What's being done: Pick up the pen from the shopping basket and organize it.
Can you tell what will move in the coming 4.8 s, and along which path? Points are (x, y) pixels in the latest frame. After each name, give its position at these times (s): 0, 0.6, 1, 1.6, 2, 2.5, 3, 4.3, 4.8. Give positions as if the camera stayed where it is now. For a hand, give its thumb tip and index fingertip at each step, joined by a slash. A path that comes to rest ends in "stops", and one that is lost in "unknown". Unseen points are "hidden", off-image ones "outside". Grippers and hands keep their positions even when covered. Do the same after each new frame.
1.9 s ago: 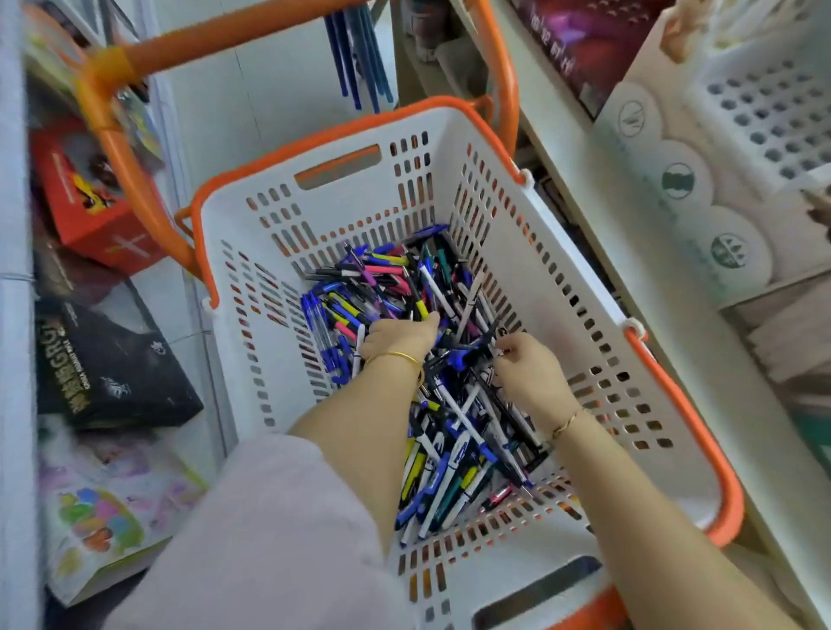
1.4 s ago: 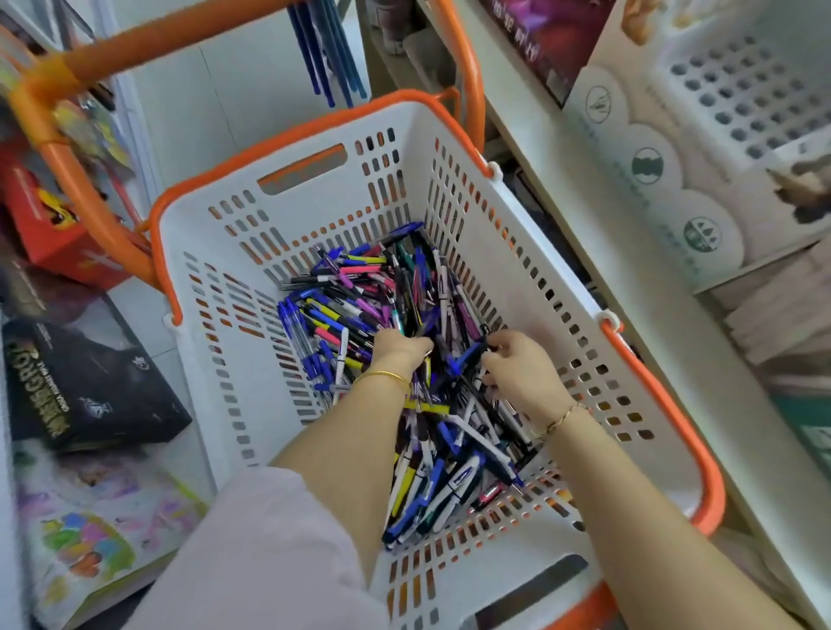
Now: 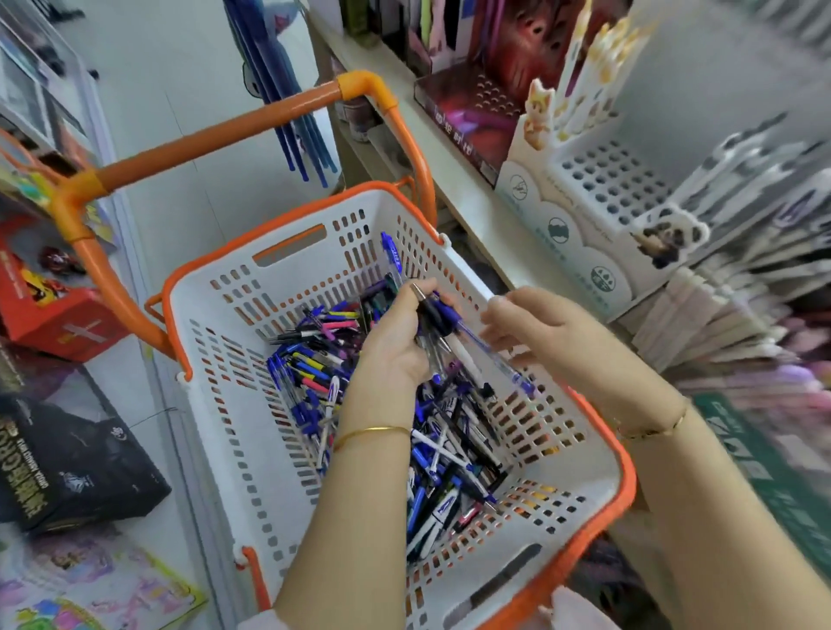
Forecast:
black pen: (435, 321) (704, 290) outside outside outside (822, 291) (804, 275) outside outside
clear dark-blue capped pen: (480, 344) (730, 271) outside outside outside outside outside outside outside
white pen with blue end: hidden (698, 350) (822, 333) (812, 316) (816, 325) (792, 330) (771, 334) (828, 322) outside
teal and black pen: hidden hidden (809, 172) outside outside outside outside outside outside
magenta and black mechanical pencil: hidden hidden (784, 141) outside outside outside outside outside outside
blue retractable pen: (396, 266) (651, 220) (790, 160) outside outside (822, 144) (827, 147) outside outside
left hand: (442, 284)/(442, 294) (711, 219)/(747, 253) outside outside outside outside outside outside outside
right hand: (480, 304)/(476, 320) (778, 327)/(795, 342) outside outside outside outside outside outside outside

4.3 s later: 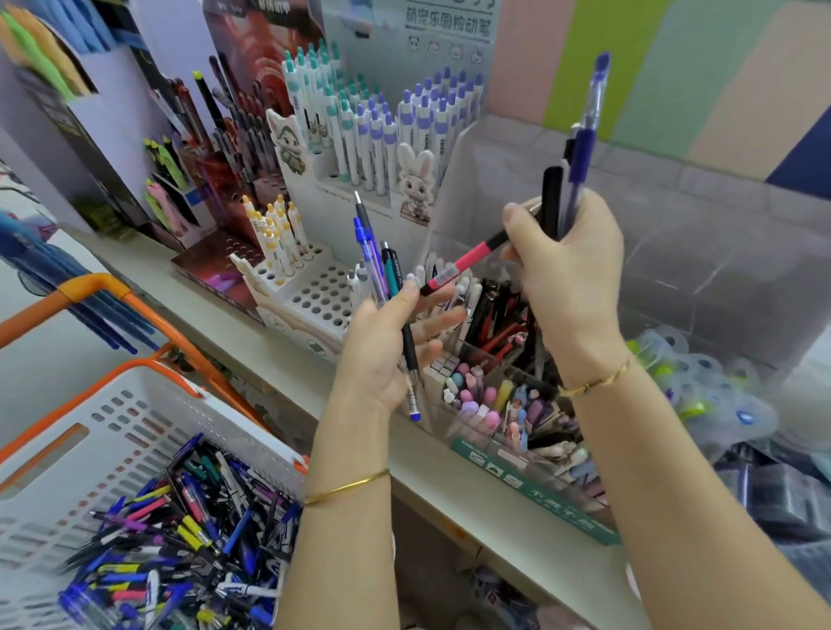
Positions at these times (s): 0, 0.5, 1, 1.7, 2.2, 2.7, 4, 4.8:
black pen: (551, 227) (502, 294) (497, 267) (541, 241) (543, 232) (544, 211) (531, 214) hidden
clear dark-blue capped pen: (583, 149) (490, 248) (498, 221) (543, 175) (553, 159) (551, 150) (533, 144) (580, 133)
pink and black pen: (474, 256) (475, 251) (476, 247) (529, 228) (531, 223) (531, 204) (518, 206) (555, 174)
white pen with black grip: (569, 156) hidden hidden (520, 201) (526, 186) (522, 177) (507, 178) (542, 154)
white pen with blue end: (410, 390) (426, 377) (426, 390) (427, 347) (465, 308) (509, 315) (461, 316) (496, 323)
teal and black pen: (396, 288) (419, 266) (443, 276) (509, 280) (507, 298) (513, 278) (489, 275) (520, 261)
magenta and black mechanical pencil: (374, 253) (400, 213) (432, 233) (427, 240) (433, 252) (460, 261) (440, 265) hidden
blue retractable pen: (375, 275) (401, 246) (421, 259) (412, 259) (418, 265) (434, 277) (422, 247) (504, 201)
left hand: (415, 274)/(431, 280) (442, 271)/(448, 270) (472, 286)/(468, 286) (450, 288)/(470, 305) (443, 299)/(471, 313) (463, 316)/(483, 336) (459, 271)/(475, 295) (530, 215)/(536, 259)
right hand: (512, 205)/(526, 214) (446, 302)/(463, 314) (440, 262)/(468, 275) (482, 245)/(495, 250) (486, 228)/(495, 236) (460, 221)/(469, 215) (454, 236)/(469, 206) (505, 173)/(504, 178)

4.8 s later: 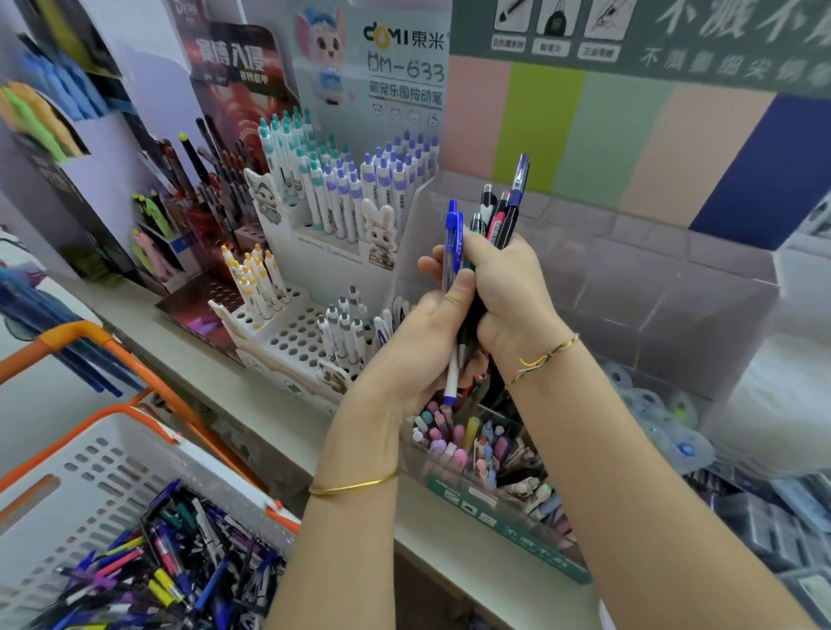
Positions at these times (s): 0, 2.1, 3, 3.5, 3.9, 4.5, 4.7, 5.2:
black pen: hidden (377, 247) (442, 166) (426, 135) stops
clear dark-blue capped pen: (517, 192) hidden (418, 229) (426, 216) (451, 71) (424, 117) stops
pink and black pen: (499, 227) (370, 249) (406, 236) (407, 228) (406, 229) (419, 223) (430, 225) (433, 100)
white pen with black grip: (486, 210) hidden hidden hidden hidden hidden hidden (418, 246)
white pen with blue end: (453, 364) hidden hidden hidden hidden hidden hidden (404, 265)
teal and black pen: (473, 305) (372, 266) (406, 235) (405, 227) (401, 222) (413, 223) (422, 224) (402, 227)
blue retractable pen: (452, 253) (361, 269) (396, 256) (397, 249) (393, 244) (403, 241) (413, 240) (394, 243)
left hand: (471, 267)/(487, 303) (396, 231)/(396, 239) (436, 222)/(429, 213) (442, 212)/(437, 202) (429, 212)/(423, 206) (446, 206)/(444, 203) (458, 202)/(452, 196) (430, 204)/(426, 204)
right hand: (453, 227)/(454, 231) (410, 242)/(421, 258) (462, 121)/(468, 125) (436, 149)/(442, 157) (491, 31)/(496, 12) (478, 145)/(478, 139) (422, 169)/(436, 188) (473, 53)/(474, 58)

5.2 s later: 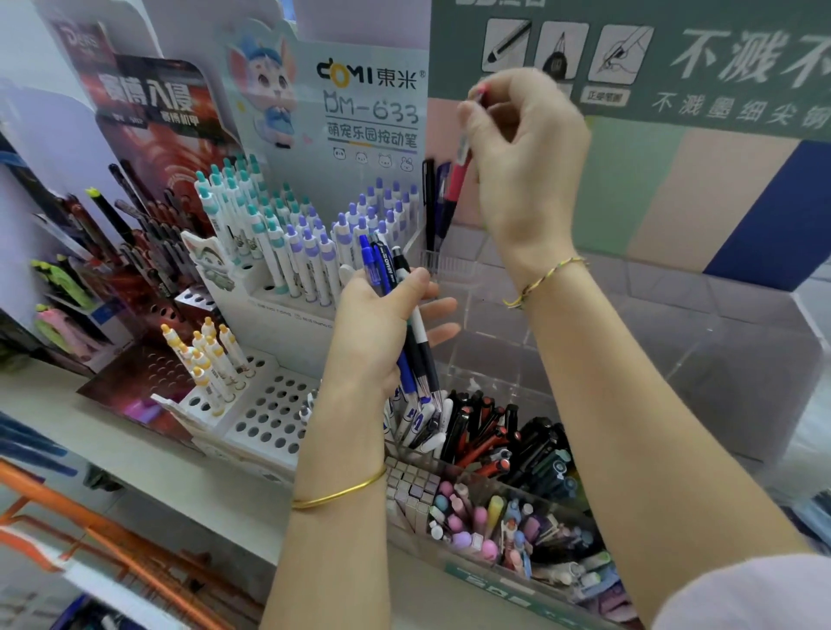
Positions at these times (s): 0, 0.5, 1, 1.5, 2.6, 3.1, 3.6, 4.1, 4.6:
pink and black pen: (456, 179) (425, 216) stops
white pen with black grip: (415, 318) (426, 318) (472, 200) (430, 231) (474, 248) stops
white pen with blue end: (403, 344) (409, 295) (412, 325) (420, 327) (451, 211) (431, 226) (447, 230) (467, 235) (467, 235)
teal and black pen: (395, 299) (402, 301) (401, 299) (408, 314) (406, 302) (420, 310) (434, 291) (492, 164) (463, 263)
magenta and black mechanical pencil: hidden hidden hidden hidden hidden hidden (415, 270) (399, 271) (417, 273)
blue retractable pen: (388, 318) (397, 317) (393, 311) (398, 324) (397, 321) (400, 326) (407, 321) (392, 315) (407, 320)
left hand: (425, 270)/(421, 270) (438, 265)/(437, 269) (427, 260)/(430, 263) (431, 275)/(428, 275) (435, 272)/(430, 289) (428, 276)/(435, 275) (441, 268)/(447, 259) (418, 265)/(428, 263) (437, 271)/(442, 270)
right hand: (469, 101)/(468, 105) (468, 202)/(467, 191) (495, 118)/(496, 131) (425, 186)/(441, 174) (476, 127)/(479, 135) (431, 187)/(444, 189) (437, 203)/(443, 224) (528, 88)/(546, 87) (489, 191)/(478, 162)

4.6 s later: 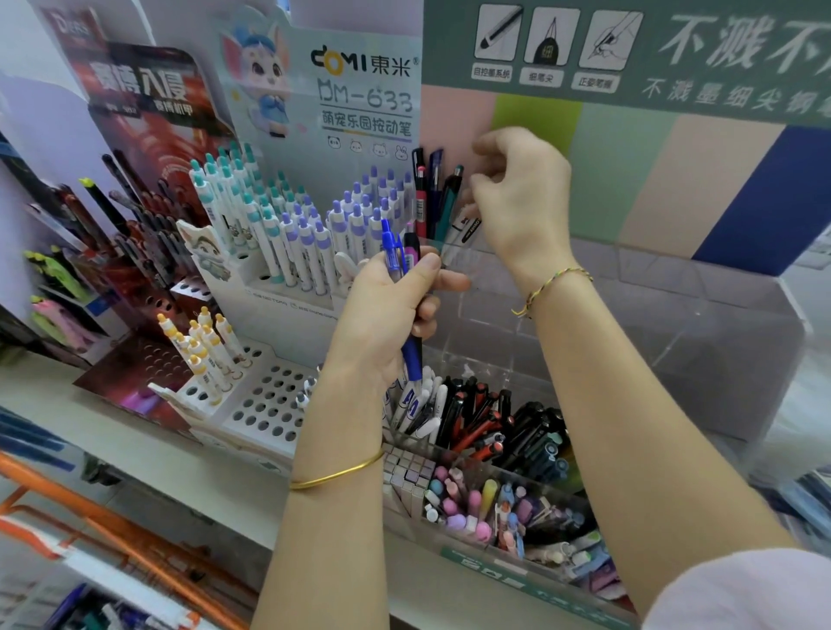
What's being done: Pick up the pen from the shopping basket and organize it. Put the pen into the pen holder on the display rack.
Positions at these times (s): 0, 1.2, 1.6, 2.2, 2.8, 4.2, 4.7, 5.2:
magenta and black mechanical pencil: (412, 260) (444, 208) (448, 216) (456, 230) stops
blue retractable pen: (401, 305) (419, 294) (432, 283) (438, 212) (448, 204) stops
left hand: (431, 258)/(436, 257) (425, 290)/(423, 271) (445, 267)/(442, 250) (423, 282)/(425, 268) (368, 321)/(373, 306) outside outside outside
right hand: (483, 179)/(472, 150) (448, 182)/(468, 195) (423, 226)/(426, 230) (443, 178)/(448, 186) (407, 242)/(400, 222) outside outside outside

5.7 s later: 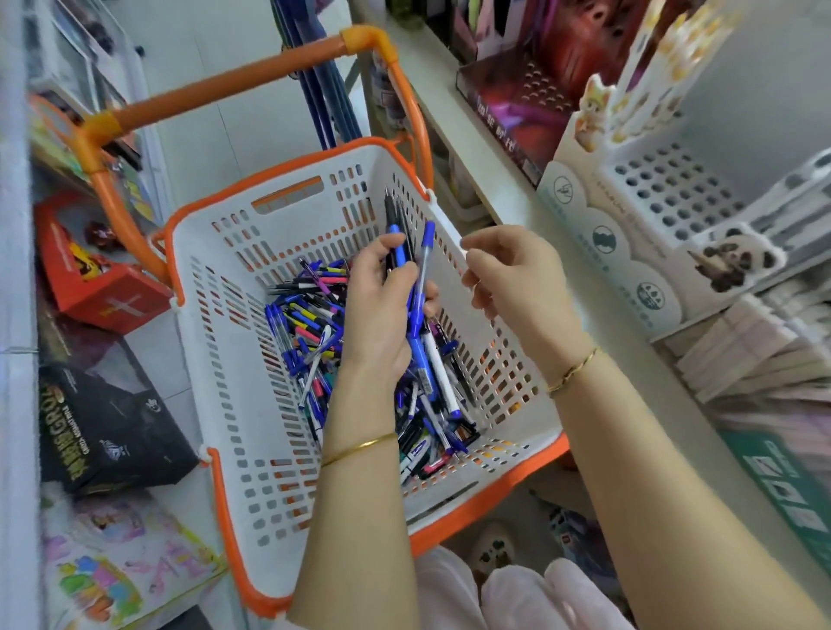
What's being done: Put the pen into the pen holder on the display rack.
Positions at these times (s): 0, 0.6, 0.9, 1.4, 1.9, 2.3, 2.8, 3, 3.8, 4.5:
blue retractable pen: (421, 279) outside outside outside outside outside outside outside hidden outside
white pen with blue end: (439, 370) outside outside outside outside outside outside outside hidden outside
black pen: (404, 240) outside outside outside outside outside outside outside outside outside
blue and black mechanical pencil: (410, 318) outside outside outside outside outside outside outside outside outside
left hand: (412, 270)/(410, 243) outside outside outside outside outside outside outside unknown
right hand: (477, 248)/(462, 241) outside outside outside outside outside outside outside unknown

